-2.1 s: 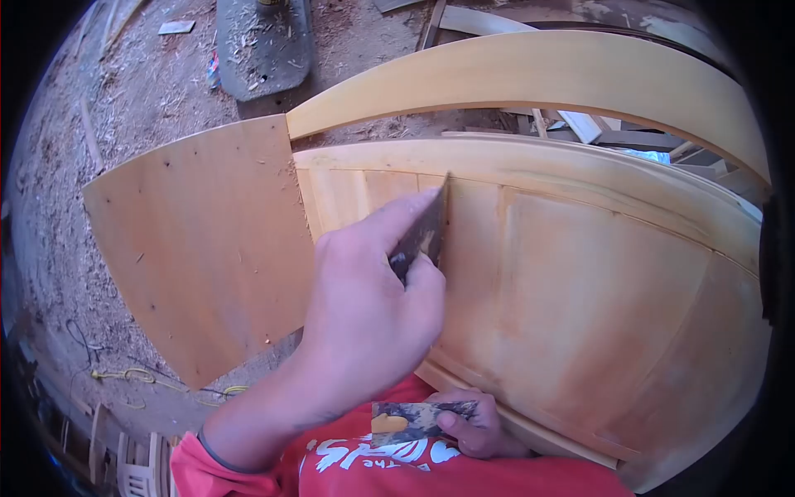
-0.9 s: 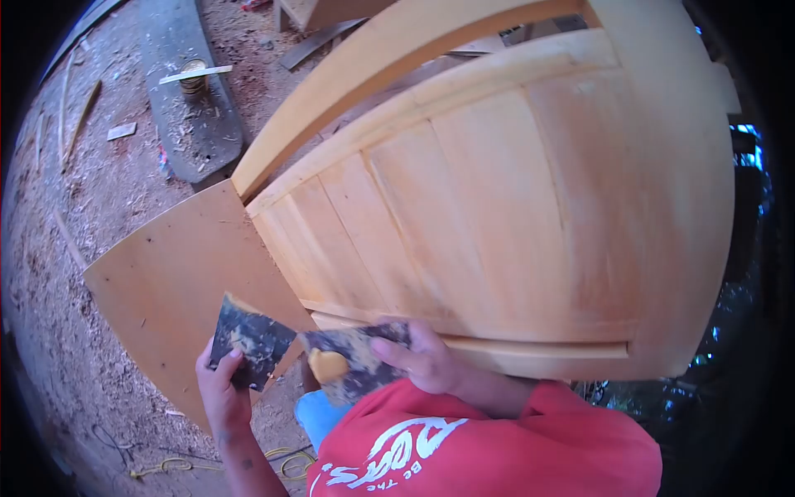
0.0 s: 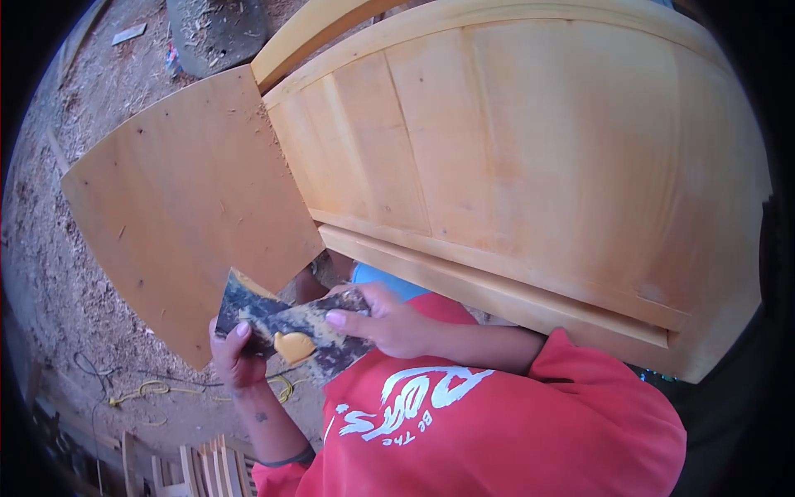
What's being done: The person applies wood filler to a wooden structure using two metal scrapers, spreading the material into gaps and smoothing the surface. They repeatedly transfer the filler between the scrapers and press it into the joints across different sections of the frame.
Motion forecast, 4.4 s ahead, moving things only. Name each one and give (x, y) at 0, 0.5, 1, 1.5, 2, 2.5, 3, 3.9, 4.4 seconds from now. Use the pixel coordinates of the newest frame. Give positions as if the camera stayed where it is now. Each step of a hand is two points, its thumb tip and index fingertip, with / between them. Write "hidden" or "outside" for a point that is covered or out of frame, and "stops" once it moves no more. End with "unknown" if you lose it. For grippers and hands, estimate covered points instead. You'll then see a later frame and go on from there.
blue-gray metal scraper: (248, 311) (273, 254) (368, 241) (366, 240) (367, 233) (353, 248) (356, 245) (355, 232) (373, 264)
mottled metal scraper with filler blob: (320, 335) (341, 312) (415, 330) (417, 336) (416, 334) (412, 327) (414, 334) (410, 331) (405, 330)
left hand: (242, 325)/(245, 302) (264, 264)/(271, 243) (372, 272)/(391, 242) (371, 268)/(388, 241) (383, 262)/(394, 240) (357, 269)/(380, 240) (360, 270)/(382, 246) (357, 260)/(379, 226) (373, 293)/(393, 263)
right hand: (326, 317)/(312, 318) (356, 292)/(346, 299) (431, 313)/(417, 309) (433, 327)/(417, 321) (433, 324)/(418, 318) (427, 320)/(418, 314) (430, 325)/(414, 321) (423, 320)/(415, 319) (424, 320)/(407, 315)

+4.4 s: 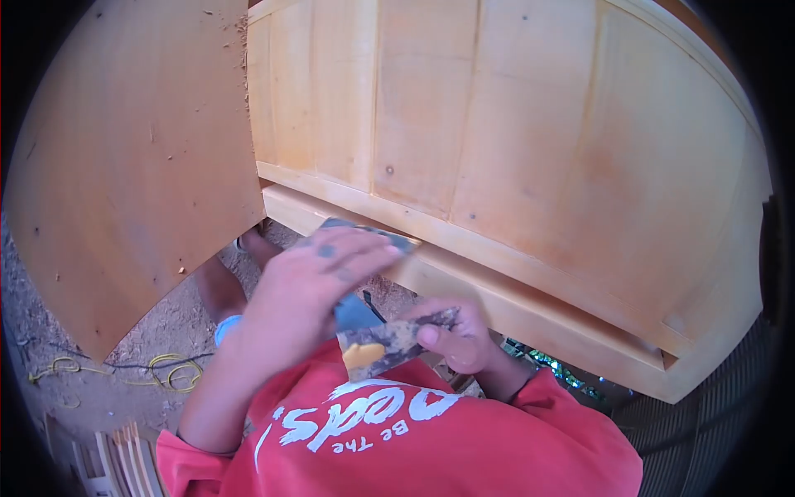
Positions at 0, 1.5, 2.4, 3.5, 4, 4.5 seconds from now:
blue-gray metal scraper: (360, 246) (143, 281) hidden (229, 19) outside (315, 87)
mottled metal scraper with filler blob: (391, 344) (286, 188) (89, 46) (355, 201) (342, 251) (341, 268)
left hand: (353, 288)/(395, 248) (156, 336)/(191, 280) unknown
right hand: (422, 332)/(392, 322) (322, 172)/(304, 169) outside/(130, 14) (393, 183)/(365, 189) (368, 231)/(346, 241) (359, 256)/(344, 257)

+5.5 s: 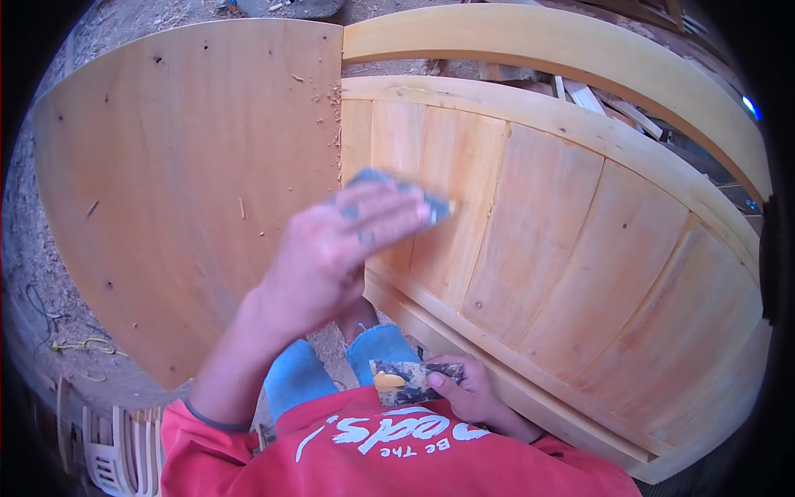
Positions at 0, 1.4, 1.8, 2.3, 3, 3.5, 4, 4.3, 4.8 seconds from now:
blue-gray metal scraper: (391, 205) (398, 144) (421, 167) (404, 145) (403, 286) (395, 265) (386, 268) (384, 312) (411, 296)
mottled metal scraper with filler blob: (414, 381) (415, 372) (414, 373) (416, 374) (430, 401) (427, 393) (422, 393) (425, 396) (430, 404)
left hand: (363, 231)/(428, 211) (354, 182)/(423, 146) (392, 199)/(456, 170) (350, 172)/(418, 138) (400, 310)/(431, 297) (382, 285)/(422, 266) (370, 289)/(412, 268) (370, 338)/(411, 325) (392, 317)/(450, 304)
right hand: (429, 375)/(417, 368) (429, 368)/(416, 362) (429, 367)/(416, 362) (434, 371)/(424, 364) (458, 398)/(441, 384) (456, 396)/(442, 377) (451, 394)/(435, 375) (451, 396)/(433, 376) (455, 402)/(436, 388)

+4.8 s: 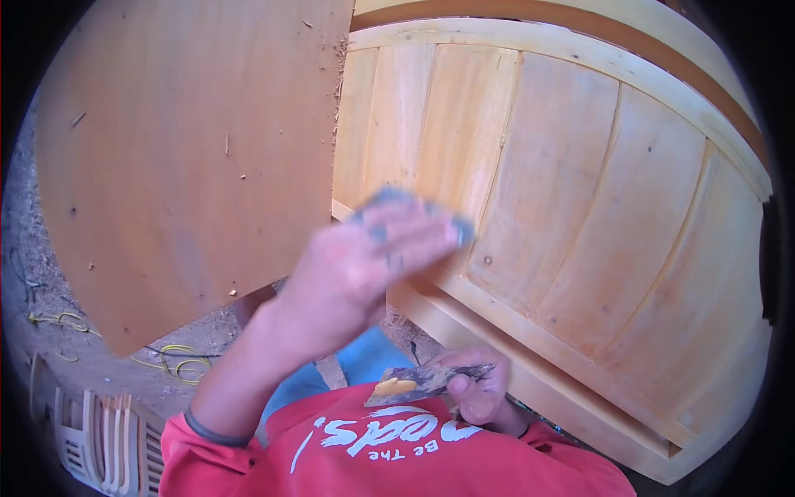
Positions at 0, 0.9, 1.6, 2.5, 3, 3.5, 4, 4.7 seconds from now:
blue-gray metal scraper: (407, 229) (412, 239) (403, 266) (390, 283) (407, 214) (258, 302) (305, 377) (412, 73)
mottled metal scraper with filler blob: (422, 384) (427, 375) (429, 374) (429, 382) (429, 369) (411, 312) (412, 298) (393, 365)
left hand: (382, 260)/(455, 235) (401, 280)/(455, 263) (399, 310)/(447, 288) (384, 314)/(434, 299) (376, 243)/(438, 220) (247, 325)/(246, 271) (310, 379)/(336, 339) (357, 103)/(408, 72)
right hand: (454, 381)/(430, 364) (461, 371)/(435, 358) (467, 370)/(439, 356) (467, 376)/(442, 359) (468, 368)/(443, 344) (452, 309)/(431, 278) (460, 288)/(435, 259) (426, 357)/(406, 344)

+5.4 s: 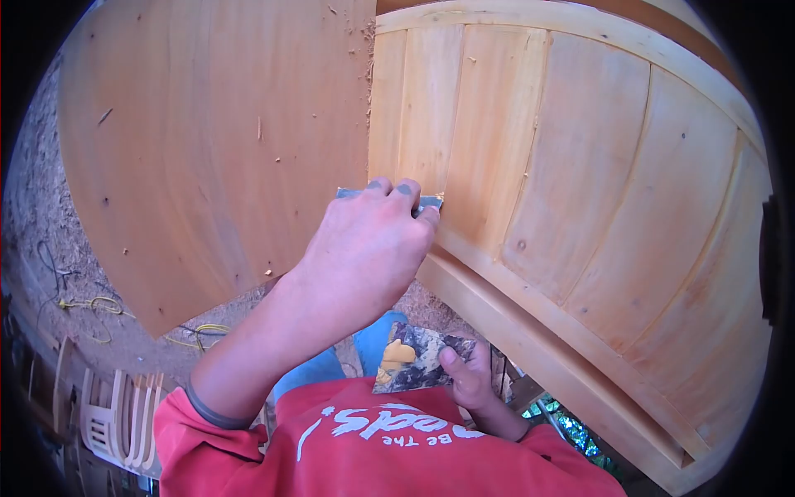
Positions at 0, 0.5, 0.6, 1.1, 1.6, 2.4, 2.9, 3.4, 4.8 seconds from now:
blue-gray metal scraper: (397, 201) (380, 213) (375, 212) (308, 251) (274, 358) (418, 132) (554, 47) hidden (416, 274)
mottled metal scraper with filler blob: (420, 359) (420, 355) (421, 354) (417, 353) (395, 316) (423, 330) (417, 345) (417, 346) hidden
left hand: (392, 250)/(424, 210) (390, 266)/(416, 228) (389, 262)/(415, 227) (299, 264)/(311, 241) (275, 356)/(281, 335) (364, 184)/(425, 134) (509, 74)/(545, 46) (516, 106)/(546, 95) (471, 325)/(481, 293)
right hand: (445, 350)/(430, 347) (443, 347)/(431, 344) (444, 349)/(431, 339) (449, 343)/(429, 328) (436, 299)/(411, 266) (457, 319)/(438, 293) (442, 335)/(429, 314) (444, 335)/(422, 326) (430, 340)/(420, 324)

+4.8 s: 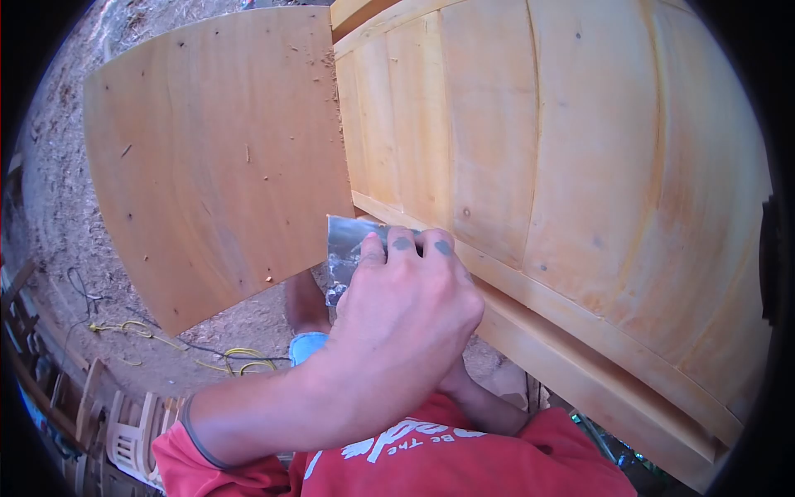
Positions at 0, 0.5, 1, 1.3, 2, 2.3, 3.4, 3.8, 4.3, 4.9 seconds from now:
blue-gray metal scraper: (363, 255) (246, 270) (239, 276) (238, 272) (262, 281) (278, 292) (342, 70) (363, 57) (243, 244) (234, 249)
mottled metal scraper with filler blob: hidden (378, 334) (342, 285) (339, 285) (368, 283) (372, 277) (387, 328) (389, 329) (384, 261) (360, 236)
left hand: (426, 305)/(431, 270) (231, 291)/(256, 253) (232, 314)/(228, 288) (222, 310)/(227, 284) (262, 323)/(257, 296) (278, 336)/(282, 317) (333, 71)/(359, 50) (363, 50)/(389, 35) (228, 276)/(246, 225) (238, 304)/(253, 255)
right hand: (411, 334)/(404, 321) (402, 320)/(384, 300) (378, 262)/(357, 232) (377, 259)/(357, 224) (411, 261)/(383, 229) (414, 256)/(381, 227) (415, 316)/(400, 295) (417, 312)/(412, 286) (426, 242)/(401, 217) (397, 222)/(377, 209)

